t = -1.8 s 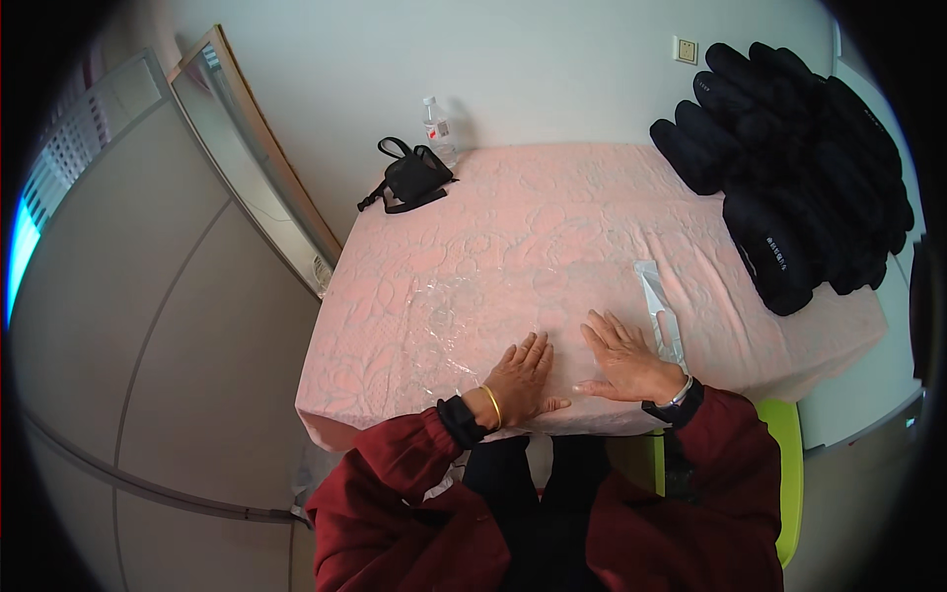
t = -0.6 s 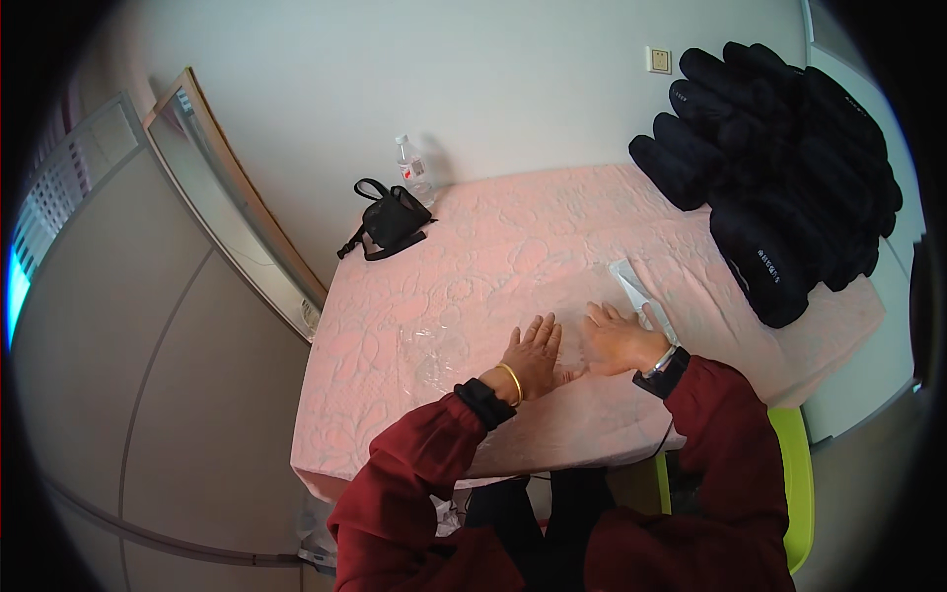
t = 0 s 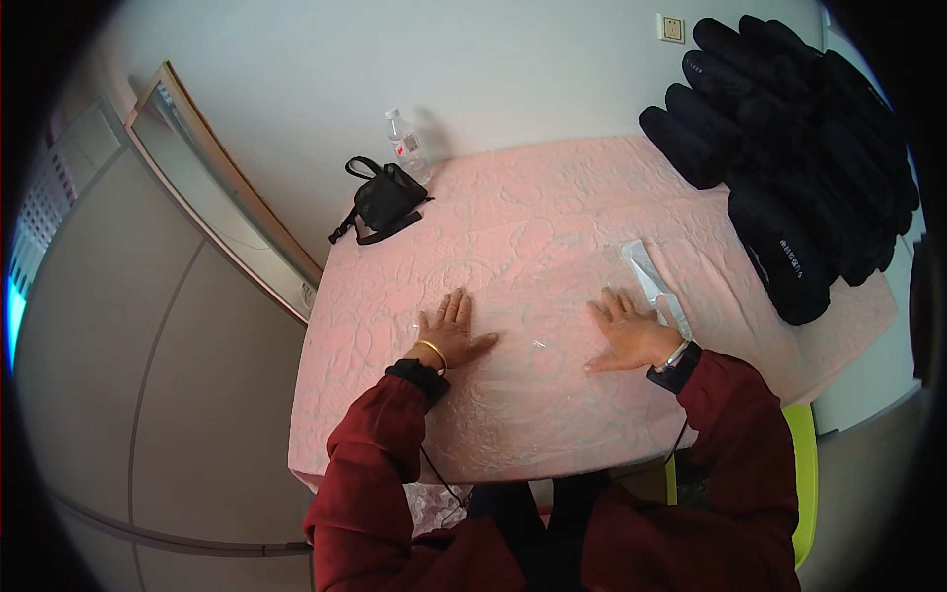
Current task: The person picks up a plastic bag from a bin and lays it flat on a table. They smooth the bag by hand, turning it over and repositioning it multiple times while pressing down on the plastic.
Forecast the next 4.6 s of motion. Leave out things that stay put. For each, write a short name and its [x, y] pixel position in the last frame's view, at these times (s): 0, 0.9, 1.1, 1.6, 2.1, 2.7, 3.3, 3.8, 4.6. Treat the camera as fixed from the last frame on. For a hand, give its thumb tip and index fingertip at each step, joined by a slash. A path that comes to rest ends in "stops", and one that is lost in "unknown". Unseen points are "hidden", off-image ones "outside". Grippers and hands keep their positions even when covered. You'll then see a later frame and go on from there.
clear plastic bag with white handle strip: [540, 323] [542, 345] [535, 344] [530, 353] [524, 348] [507, 355] [528, 359] [527, 345] [528, 374]
left hand: [498, 339]/[465, 295] [563, 382]/[536, 328] [544, 398]/[521, 339] [446, 343]/[417, 300] [425, 351]/[408, 343] [434, 429]/[423, 420] [568, 455]/[550, 404] [519, 448]/[488, 395] [459, 489]/[408, 442]
right hand: [589, 373]/[597, 304] [568, 350]/[569, 304] [572, 324]/[573, 281] [546, 388]/[533, 337] [580, 397]/[564, 388] [597, 456]/[598, 405] [569, 442]/[574, 395] [587, 443]/[597, 385] [639, 474]/[671, 411]

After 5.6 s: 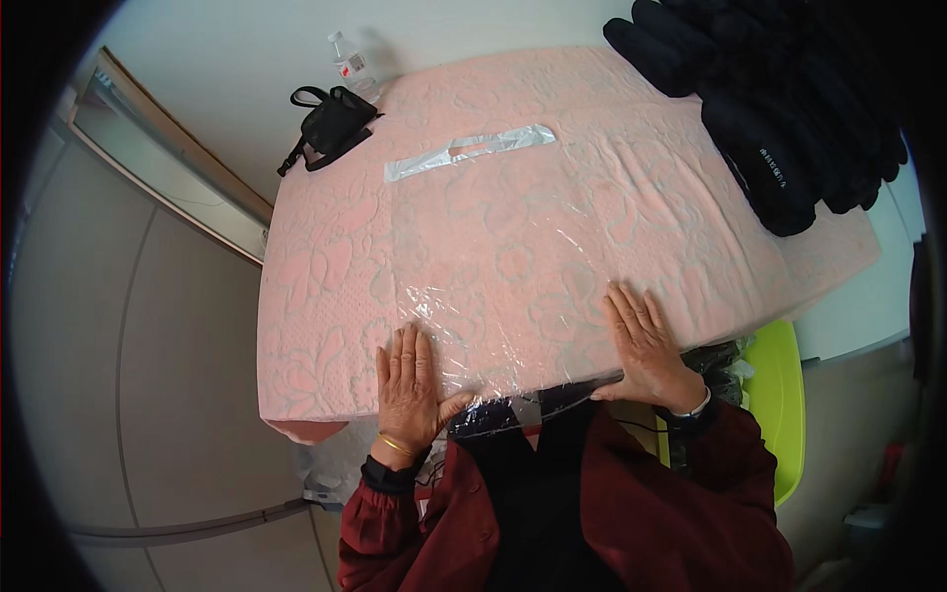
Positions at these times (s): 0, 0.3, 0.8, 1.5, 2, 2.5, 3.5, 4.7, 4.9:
clear plastic bag with white handle strip: [494, 269] [498, 291] [491, 287] [517, 283] [534, 277] [535, 278] [496, 277] stops
left hand: [474, 396]/[417, 333] [458, 432]/[409, 378] [545, 411]/[505, 329] [428, 379]/[387, 332] [398, 364]/[373, 331] [400, 350]/[380, 322] [487, 388]/[460, 340] [480, 381]/[481, 354] [550, 421]/[547, 374]
right hand: [596, 403]/[612, 306] [605, 427]/[629, 337] [558, 402]/[561, 313] [610, 386]/[633, 301] [580, 319]/[595, 275] [594, 287]/[594, 264] [567, 384]/[559, 346] [528, 424]/[523, 371] [528, 405]/[529, 350]

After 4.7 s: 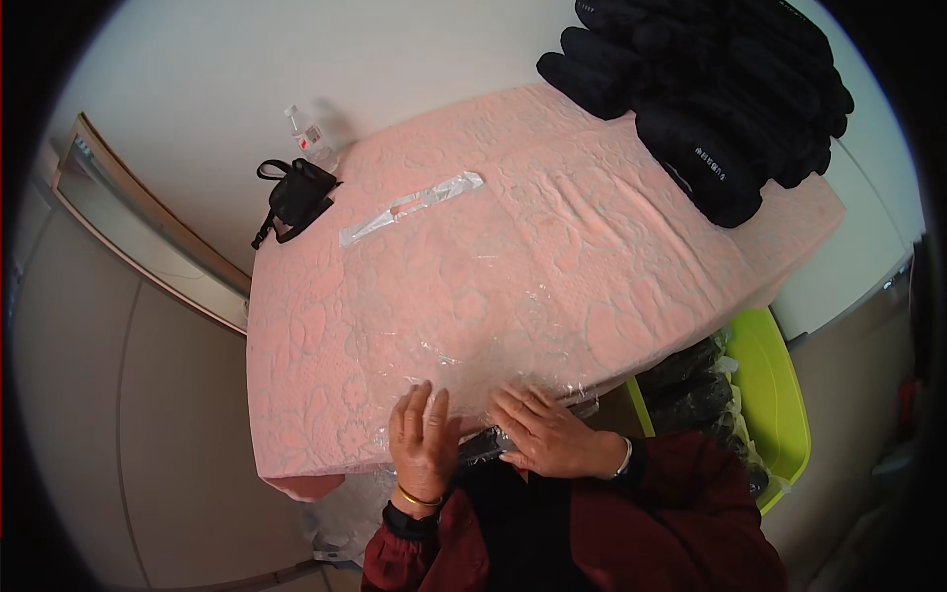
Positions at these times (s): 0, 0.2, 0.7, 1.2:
left hand: [456, 423]/[452, 398] [528, 452]/[516, 408] [462, 427]/[411, 388] [460, 410]/[414, 371]
right hand: [509, 458]/[495, 409] [506, 440]/[498, 389] [536, 412]/[538, 360] [532, 418]/[515, 378]

